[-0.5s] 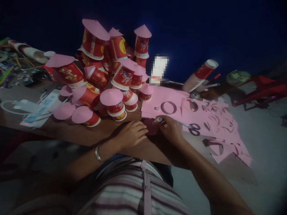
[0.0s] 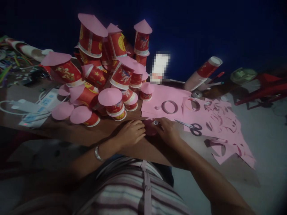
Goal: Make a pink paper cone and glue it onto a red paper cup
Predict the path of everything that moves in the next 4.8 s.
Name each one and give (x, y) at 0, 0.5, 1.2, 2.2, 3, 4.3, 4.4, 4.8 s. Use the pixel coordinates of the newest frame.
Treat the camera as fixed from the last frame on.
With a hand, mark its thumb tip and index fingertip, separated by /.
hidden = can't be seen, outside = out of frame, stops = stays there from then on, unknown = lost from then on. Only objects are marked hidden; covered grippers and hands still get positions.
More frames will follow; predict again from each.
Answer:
white glue stick: (156, 122) (158, 119) (154, 124) (156, 121) (159, 118) (164, 117) (165, 116) (175, 108)
left hand: (144, 133)/(144, 133) (145, 133)/(146, 132) (143, 132)/(141, 134) (144, 132)/(143, 133) (144, 132)/(145, 132) (170, 117)/(160, 118) (171, 119)/(165, 115) (163, 116)/(161, 110)
right hand: (153, 124)/(152, 122) (156, 121)/(156, 120) (152, 124)/(151, 124) (154, 123)/(153, 121) (156, 120)/(156, 118) (168, 124)/(167, 120) (167, 123)/(166, 120) (175, 114)/(174, 111)

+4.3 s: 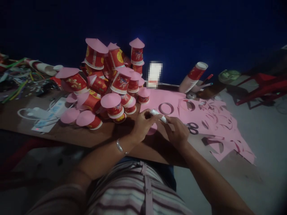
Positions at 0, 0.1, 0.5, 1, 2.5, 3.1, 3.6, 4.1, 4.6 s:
white glue stick: (158, 116) (159, 115) (169, 108) (172, 108) (174, 107) (171, 109) stops
left hand: (163, 115)/(155, 117) (164, 116)/(160, 114) (159, 116)/(157, 111) (155, 109)/(157, 108) (154, 119)/(152, 108) (146, 132)/(148, 120) (146, 131)/(148, 123) (145, 133)/(146, 126) (145, 134)/(147, 128)
right hand: (163, 122)/(162, 119) (162, 121)/(162, 119) (169, 113)/(169, 111) (174, 112)/(173, 109) (178, 110)/(176, 108) (154, 130)/(156, 123) (157, 129)/(157, 127) (155, 133)/(157, 127) (156, 134)/(154, 126)

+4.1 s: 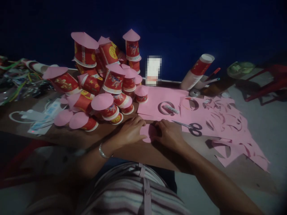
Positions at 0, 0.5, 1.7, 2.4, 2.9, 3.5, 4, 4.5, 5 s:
pink paper circle / cone: (148, 133) (148, 133) (154, 127) (159, 116) (157, 119) (160, 121) (160, 121) (160, 123) (161, 123)
left hand: (143, 136)/(144, 127) (143, 137)/(144, 129) (153, 134)/(151, 126) (159, 114)/(154, 116) (159, 118)/(154, 118) (161, 122)/(157, 121) (161, 121)/(156, 121) (161, 125)/(157, 124) (159, 127)/(155, 125)
right hand: (153, 135)/(155, 128) (154, 136)/(152, 128) (155, 131)/(155, 125) (164, 118)/(167, 121) (163, 119)/(166, 122) (163, 120)/(167, 122) (163, 120)/(167, 114) (161, 122)/(166, 113) (161, 120)/(162, 118)

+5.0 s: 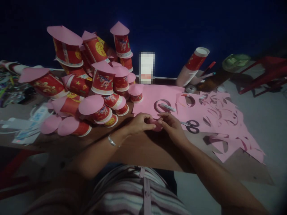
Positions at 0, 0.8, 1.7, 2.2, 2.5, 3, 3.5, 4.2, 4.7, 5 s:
left hand: (156, 127)/(152, 125) (157, 127)/(152, 127) (156, 119)/(152, 120) (156, 119)/(152, 120) (156, 119)/(153, 120) (154, 117)/(150, 119) (155, 117)/(151, 119) (155, 117)/(151, 119) (156, 119)/(152, 120) (157, 120)/(153, 122)
right hand: (157, 120)/(158, 117) (155, 122)/(159, 125) (156, 125)/(158, 123) (155, 126)/(154, 122) (154, 126)/(154, 123) (160, 119)/(161, 124) (159, 120)/(161, 123) (160, 119)/(162, 123) (156, 125)/(157, 122) (154, 127)/(154, 124)

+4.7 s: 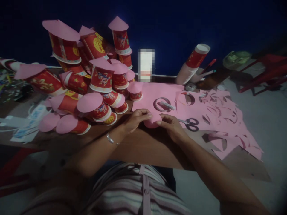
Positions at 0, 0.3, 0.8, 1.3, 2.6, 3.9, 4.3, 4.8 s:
pink paper circle / cone: (153, 121) (155, 121) (155, 121) (152, 119) (148, 116) (144, 114) stops
black-handled scissors: (186, 122) (186, 122) (186, 122) (186, 122) (182, 121) (156, 117) stops
left hand: (155, 117)/(152, 118) (157, 118)/(152, 120) (156, 117)/(152, 119) (154, 115)/(150, 117) (150, 114)/(144, 114) (146, 110)/(145, 110) stops
right hand: (156, 122)/(157, 120) (154, 125)/(153, 122) (154, 125)/(151, 120) (159, 117)/(160, 120) (191, 125)/(186, 121) (159, 126)/(153, 122) stops

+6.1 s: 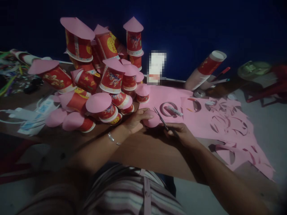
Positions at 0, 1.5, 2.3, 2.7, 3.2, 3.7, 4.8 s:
pink paper circle / cone: (152, 119) (153, 114) (154, 119) (156, 118) (156, 118) (155, 119) (160, 109)
black-handled scissors: (164, 122) (166, 124) (173, 138) hidden hidden hidden hidden
left hand: (155, 116)/(152, 115) (153, 109)/(155, 109) (157, 115)/(155, 115) (156, 113)/(152, 116) (156, 113)/(152, 115) (155, 113)/(152, 115) (146, 106)/(141, 115)
right hand: (166, 132)/(159, 126) (172, 129)/(168, 123) (156, 121)/(159, 108) (156, 122)/(158, 108) (157, 119)/(159, 108) (164, 114)/(165, 107) (163, 113)/(167, 121)

